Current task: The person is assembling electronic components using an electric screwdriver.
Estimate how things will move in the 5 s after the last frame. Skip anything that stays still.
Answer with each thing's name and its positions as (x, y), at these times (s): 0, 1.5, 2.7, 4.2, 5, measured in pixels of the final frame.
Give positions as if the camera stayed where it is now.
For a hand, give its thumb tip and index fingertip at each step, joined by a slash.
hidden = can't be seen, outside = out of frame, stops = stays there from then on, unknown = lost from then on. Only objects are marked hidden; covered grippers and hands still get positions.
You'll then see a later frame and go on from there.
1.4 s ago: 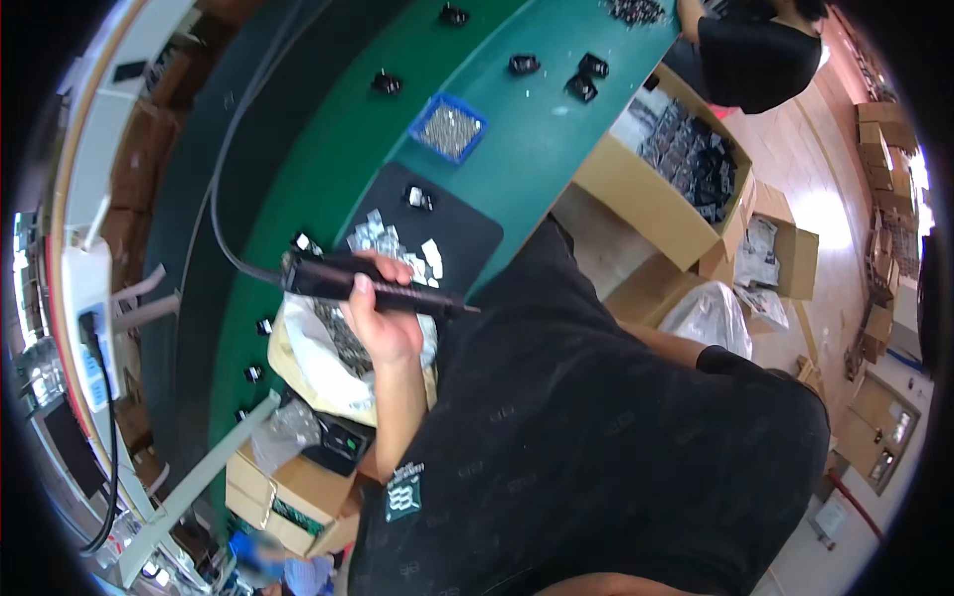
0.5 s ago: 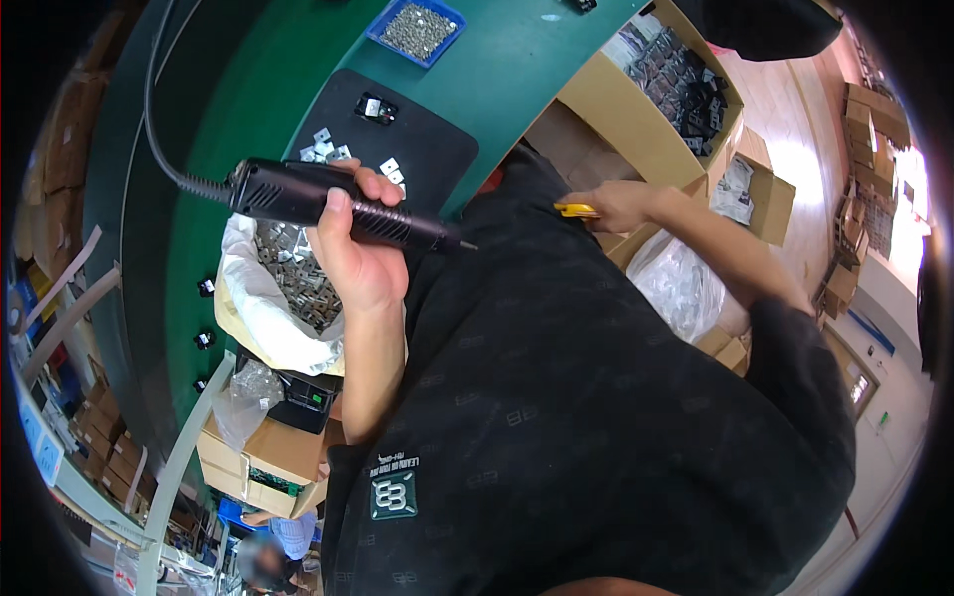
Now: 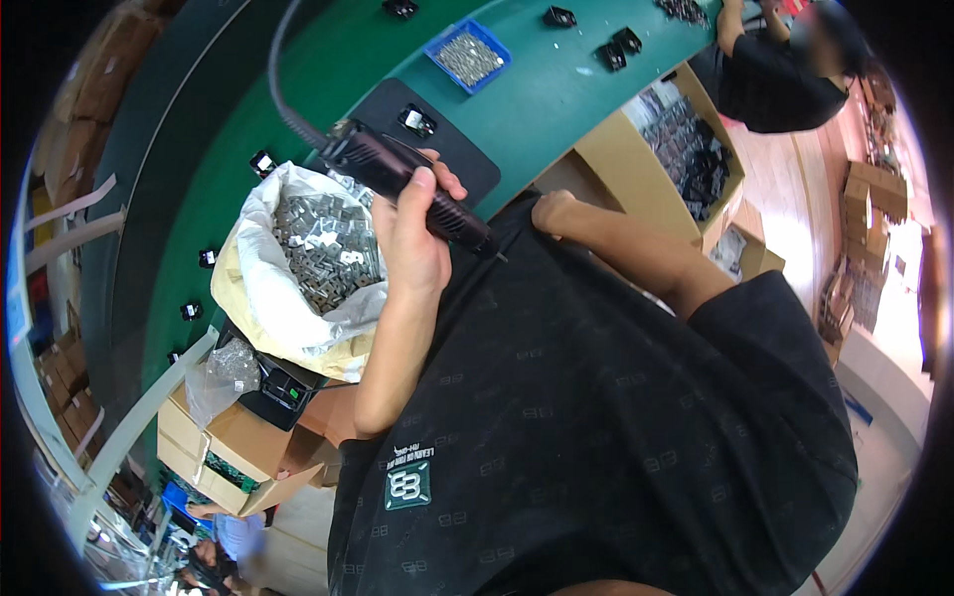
black electric screwdriver: (410, 185) (443, 174) (369, 85) (532, 139) (554, 92)
left hand: (419, 170)/(430, 154) (466, 167)/(459, 156) (369, 84)/(357, 76) (545, 181)/(516, 139) (436, 134)/(399, 98)
right hand: (558, 237)/(553, 228) (558, 204)/(548, 212) (467, 177)/(458, 185) (525, 170)/(512, 111) (534, 114)/(539, 68)

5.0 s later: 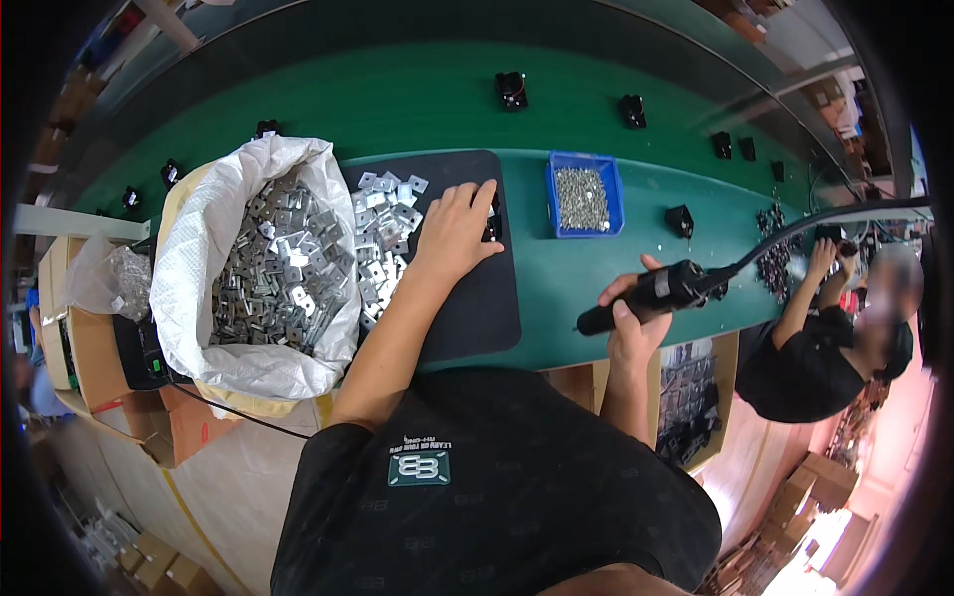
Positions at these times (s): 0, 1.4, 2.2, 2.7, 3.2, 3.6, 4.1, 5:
black electric screwdriver: (648, 295) (688, 256) (692, 224) (689, 224) (688, 259) (672, 253) (662, 254) (644, 267)
black plastic housing: (487, 221) (444, 105) stops
black plastic housing: (511, 89) (476, 231) stops
small square metal plate: hidden hidden (435, 279) (433, 267) (452, 256) (464, 246) (459, 240) (471, 232)
small silver screw: hidden hidden hidden hidden (589, 228) (572, 230) (555, 229) (521, 269)
left hand: (492, 246)/(490, 179) (472, 271)/(490, 200) (437, 292)/(429, 273) (430, 276)/(425, 262) (447, 263)/(439, 254) (458, 256)/(450, 250) (461, 247)/(458, 222) (519, 311)/(516, 279)
right hand: (613, 304)/(650, 259) (659, 269)/(688, 220) (685, 203)/(726, 184) (685, 206)/(717, 188) (700, 244)/(733, 217) (680, 258)/(713, 221) (668, 264)/(701, 220) (661, 299)/(697, 227)

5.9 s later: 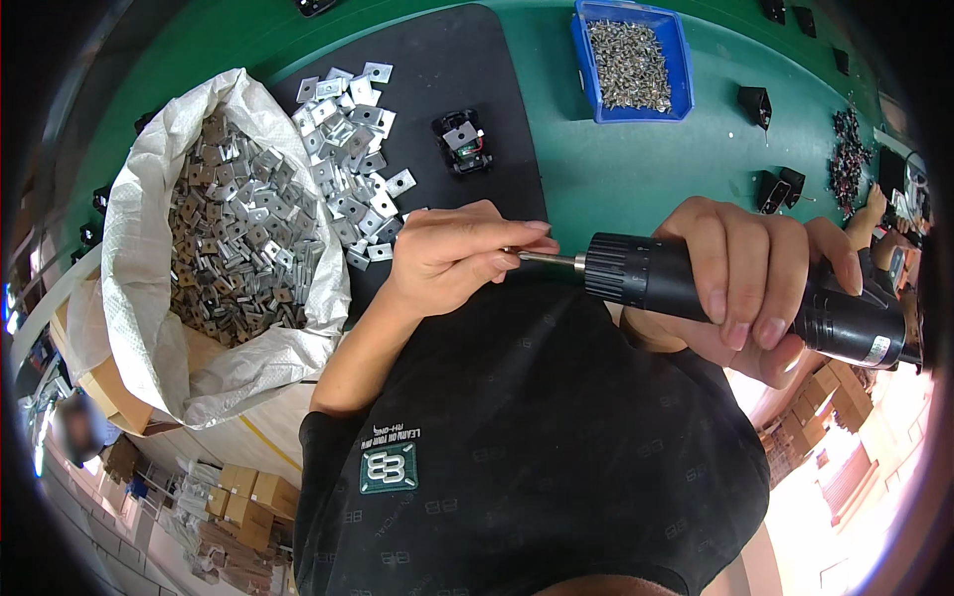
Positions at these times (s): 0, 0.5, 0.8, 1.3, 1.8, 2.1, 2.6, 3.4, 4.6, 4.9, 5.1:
black electric screwdriver: (738, 291) (733, 296) (735, 298) (733, 294) (732, 277) (714, 229) (648, 170) (632, 151) (613, 169) (617, 127) (640, 122)
small silver screw: (514, 252) (518, 255) (511, 258) (515, 251) (523, 235) (503, 203) (457, 157) hidden hidden hidden hidden
left hand: (517, 263)/(536, 223) (530, 275)/(549, 233) (523, 276)/(545, 232) (523, 271)/(546, 222) (539, 248)/(544, 216) (487, 211)/(468, 113) (483, 181)/(478, 106) (483, 181)/(482, 108) (483, 186)/(486, 111) (484, 169)/(481, 94) (492, 180)/(481, 106)
right hand: (779, 392)/(852, 292) (773, 390)/(846, 300) (772, 396)/(850, 303) (766, 394)/(846, 302) (761, 380)/(853, 243) (761, 307)/(814, 127) (635, 186)/(713, 74) (577, 141)/(653, 72) (540, 182)/(594, 119) (540, 138)/(591, 83) (546, 145)/(587, 41)

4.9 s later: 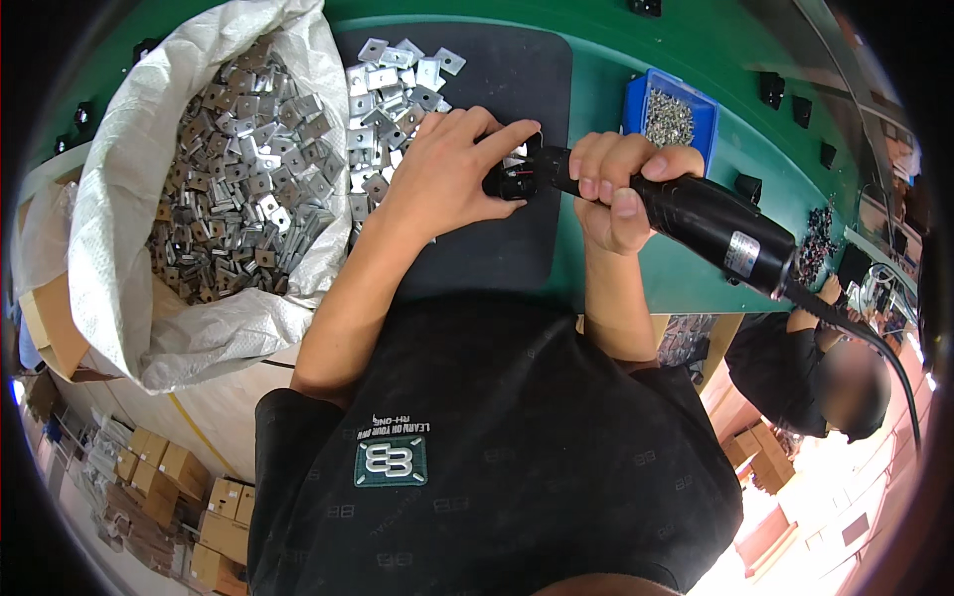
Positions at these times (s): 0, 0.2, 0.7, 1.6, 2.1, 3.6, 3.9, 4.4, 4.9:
black electric screwdriver: (671, 204) (685, 204) (691, 222) (681, 256) (686, 272) (793, 252) (790, 243) (784, 247) (776, 252)
black plastic housing: (514, 167) (511, 176) (517, 180) hidden hidden outside stops
black plastic housing: (644, 6) (644, 6) (644, 6) (644, 6) (628, 2) (528, 182) stops
small square metal plate: (517, 152) (512, 167) (517, 157) hidden hidden hidden hidden hidden outside
small square metal plate: hidden hidden hidden hidden hidden (460, 204) (479, 183) (502, 172) (504, 176)
left hand: (511, 196)/(537, 128) (513, 207)/(530, 138) (511, 190)/(532, 125) (560, 14)/outside (611, 29)/outside (463, 218)/(463, 208) (479, 198)/(466, 183) (498, 182)/(494, 171) (498, 182)/(493, 172)
right hand: (606, 192)/(661, 163) (608, 199)/(666, 128) (648, 206)/(697, 176) (634, 226)/(687, 214) (638, 241)/(697, 229) (799, 245)/(832, 230) (791, 228)/(822, 211) (780, 228)/(814, 211) (773, 238)/(809, 218)

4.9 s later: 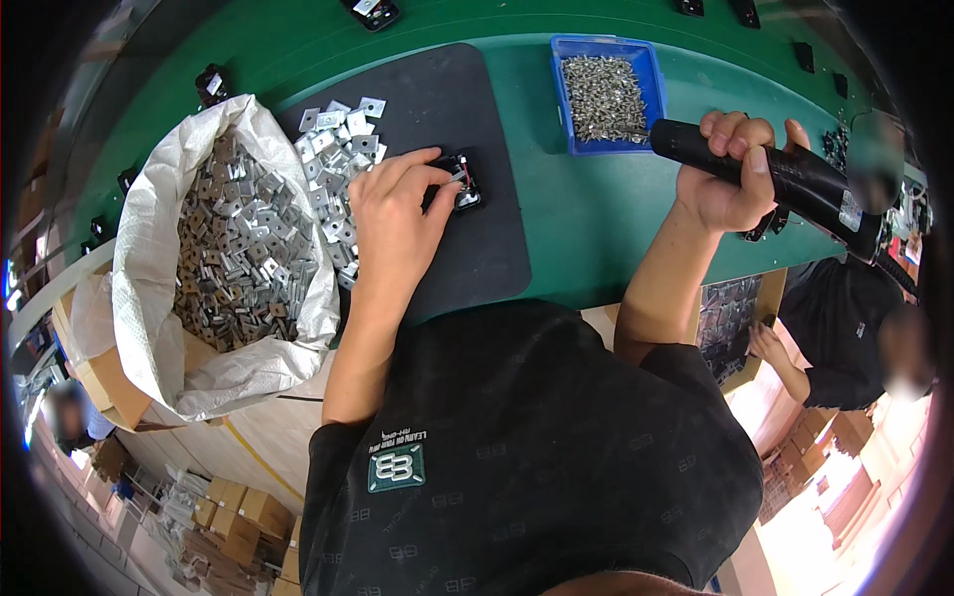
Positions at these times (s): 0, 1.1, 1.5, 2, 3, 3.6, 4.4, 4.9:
black electric screwdriver: (768, 174) (764, 138) (828, 235) (831, 258) (788, 189) (802, 214) (801, 223) (796, 243)
left hand: (450, 186)/(441, 178) (456, 177)/(445, 150) (511, 190)/(508, 152) (591, 180)/(600, 157) (615, 143)/(602, 134) (633, 143)/(605, 120) (626, 164)/(611, 155) (553, 252)/(561, 243)
right hand: (756, 156)/(795, 120) (721, 107)/(752, 85) (831, 237)/(866, 171) (833, 276)/(880, 201) (804, 177)/(824, 137) (808, 202)/(831, 167) (808, 212)/(828, 177) (817, 251)/(837, 188)

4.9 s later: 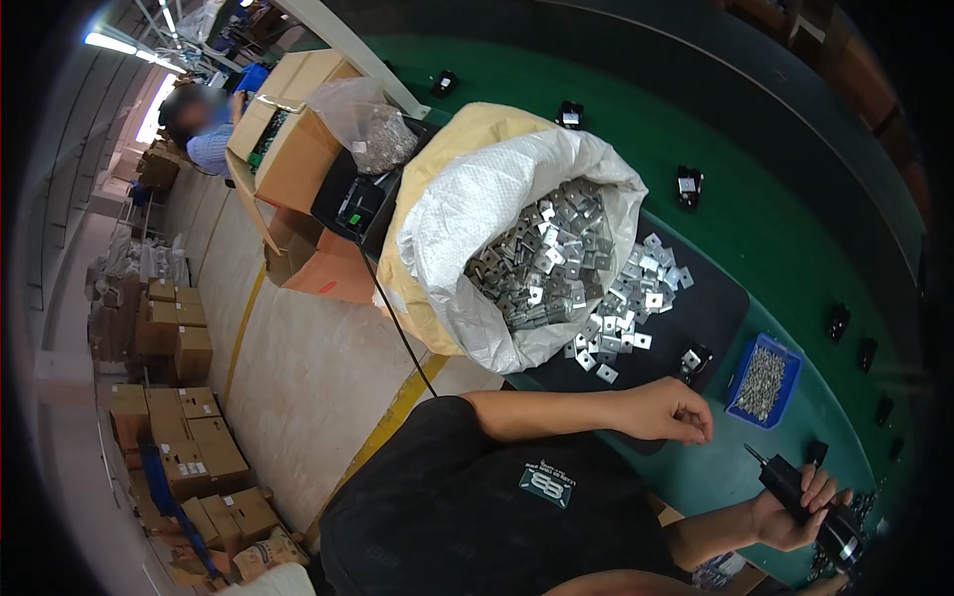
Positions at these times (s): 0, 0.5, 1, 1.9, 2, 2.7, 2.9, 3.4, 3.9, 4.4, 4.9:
black electric screwdriver: (809, 510) (778, 512) (762, 494) (773, 453) (773, 438) (768, 415) (765, 411) (748, 428) (766, 434) (836, 561) hidden
black plastic housing: (695, 361) (695, 361) (695, 361) (695, 361) (695, 361) (693, 363) (692, 361) (688, 365) (687, 365) (737, 312) (778, 261)
small square metal plate: (690, 359) (690, 359) (690, 359) (690, 359) (690, 359) (692, 360) (691, 358) (690, 362) (685, 360) (732, 301) (774, 256)
small silver screw: hidden (674, 432) (691, 433) (707, 386) (707, 372) hidden hidden hidden hidden hidden hidden
left hand: (699, 442)/(703, 440) (667, 433)/(682, 422) (667, 437)/(680, 432) (653, 394)/(699, 324) (660, 390)/(700, 328) (671, 387)/(699, 344) (672, 387)/(700, 344) (668, 389)/(699, 348) (664, 386)/(696, 345) (715, 325)/(734, 272) (757, 275)/(784, 219)
right hand: (818, 514)/(846, 488) (790, 553)/(850, 505) (779, 539)/(832, 491) (774, 483)/(826, 438) (772, 447)/(821, 418) (748, 388)/(793, 381) (745, 387)/(790, 380) (709, 401)/(748, 389) (719, 420)/(771, 389) unknown

